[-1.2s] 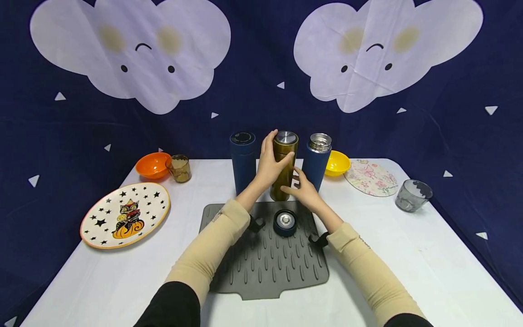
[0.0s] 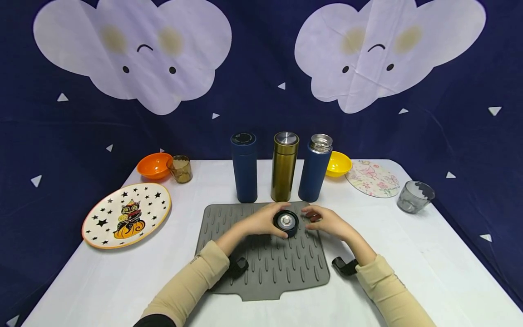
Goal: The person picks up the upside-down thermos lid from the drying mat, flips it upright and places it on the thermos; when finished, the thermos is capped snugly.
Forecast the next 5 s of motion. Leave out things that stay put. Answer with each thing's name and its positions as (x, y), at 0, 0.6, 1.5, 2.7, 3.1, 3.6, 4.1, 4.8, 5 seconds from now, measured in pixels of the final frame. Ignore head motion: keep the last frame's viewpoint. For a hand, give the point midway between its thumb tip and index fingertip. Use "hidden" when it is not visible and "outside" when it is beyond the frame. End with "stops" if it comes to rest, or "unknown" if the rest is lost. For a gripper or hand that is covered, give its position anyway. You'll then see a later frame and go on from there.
blue thermos lid with steel top: (286, 223) (286, 222) (288, 192) (287, 191) (286, 189) (296, 182) (315, 150) (323, 132) (323, 134)
left hand: (290, 219) (289, 222) (290, 193) (291, 188) (291, 189) (301, 181) (319, 148) (325, 129) (325, 131)
right hand: (304, 219) (305, 219) (303, 189) (297, 196) (296, 198) (326, 173) (326, 163) (320, 159) (320, 159)

